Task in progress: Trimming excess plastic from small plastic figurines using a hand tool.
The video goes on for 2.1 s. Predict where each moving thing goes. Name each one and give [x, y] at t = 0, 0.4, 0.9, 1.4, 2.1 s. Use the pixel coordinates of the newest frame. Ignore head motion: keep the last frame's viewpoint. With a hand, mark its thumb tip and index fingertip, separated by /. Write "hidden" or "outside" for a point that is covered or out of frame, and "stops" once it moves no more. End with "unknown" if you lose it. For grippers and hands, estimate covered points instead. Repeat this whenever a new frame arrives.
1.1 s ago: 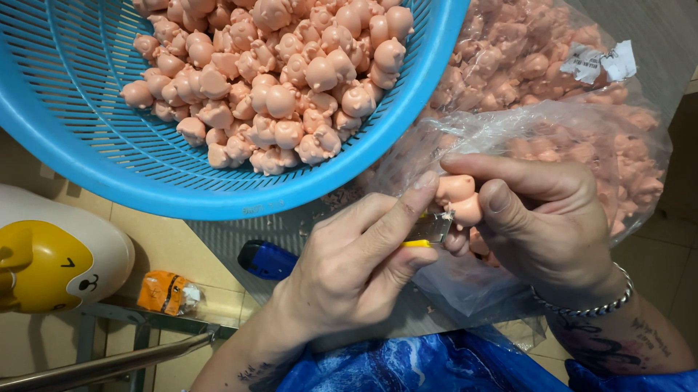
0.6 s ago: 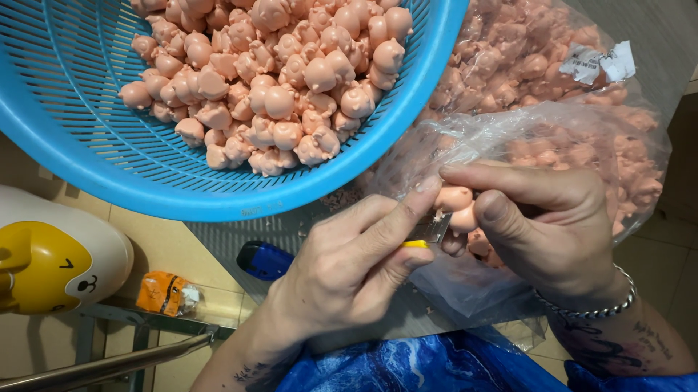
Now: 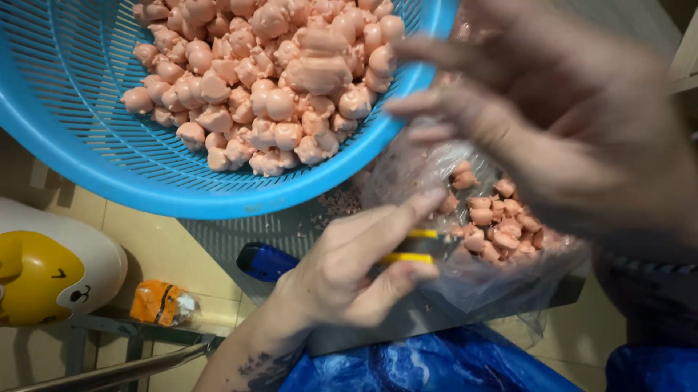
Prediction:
yellow-handled cutting tool: [417, 246] [393, 209] [401, 231] [398, 220] [398, 259]
left hand: [433, 271]/[434, 193] [432, 225]/[399, 181] [414, 230]/[410, 208] [416, 221]/[410, 201] [442, 237]/[416, 238]
right hand: [458, 104]/outside [429, 223]/[442, 170] [429, 203]/[441, 191] [499, 163]/[490, 193] [517, 154]/[485, 169]

